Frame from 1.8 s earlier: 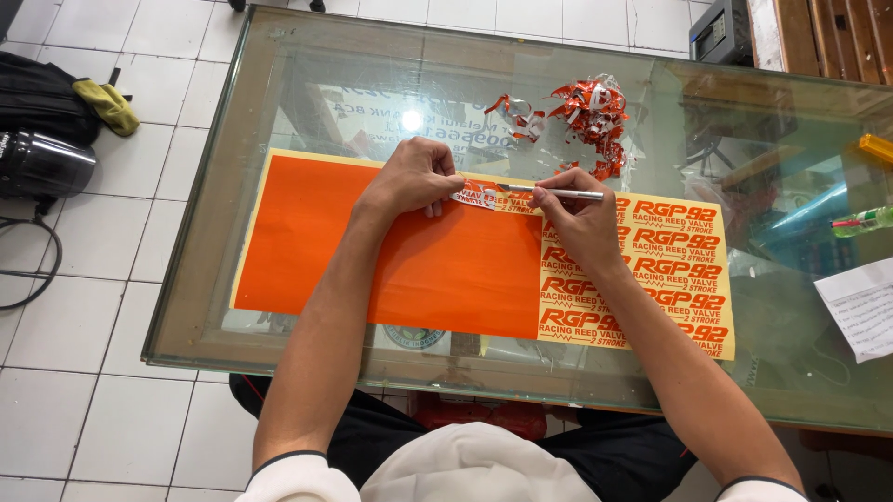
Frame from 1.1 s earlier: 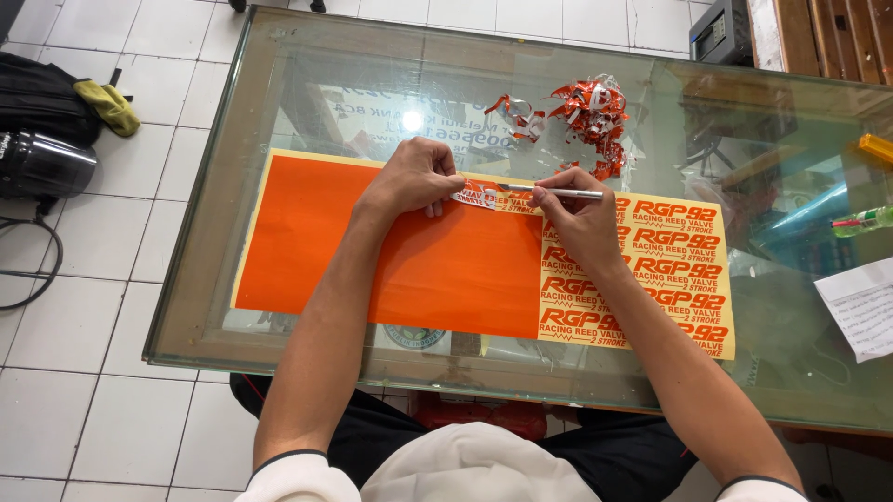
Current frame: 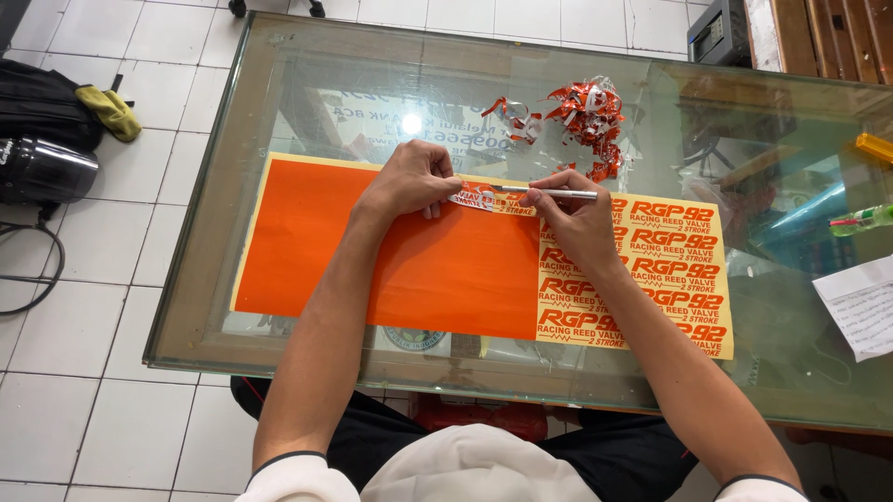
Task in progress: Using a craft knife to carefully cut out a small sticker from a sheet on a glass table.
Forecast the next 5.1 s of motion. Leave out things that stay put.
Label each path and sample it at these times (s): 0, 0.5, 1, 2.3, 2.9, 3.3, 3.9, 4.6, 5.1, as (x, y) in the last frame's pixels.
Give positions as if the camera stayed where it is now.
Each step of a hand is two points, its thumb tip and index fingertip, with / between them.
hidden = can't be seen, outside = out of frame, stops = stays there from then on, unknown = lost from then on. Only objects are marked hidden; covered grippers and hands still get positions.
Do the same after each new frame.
silver craft knife: (544, 191) (543, 190) (543, 191) (552, 191) (565, 181) (557, 182) stops
right hand: (526, 191)/(528, 187) (527, 190)/(527, 184) (525, 191)/(526, 185) (539, 185)/(536, 185) (551, 183)/(551, 178) (548, 183)/(546, 180) stops

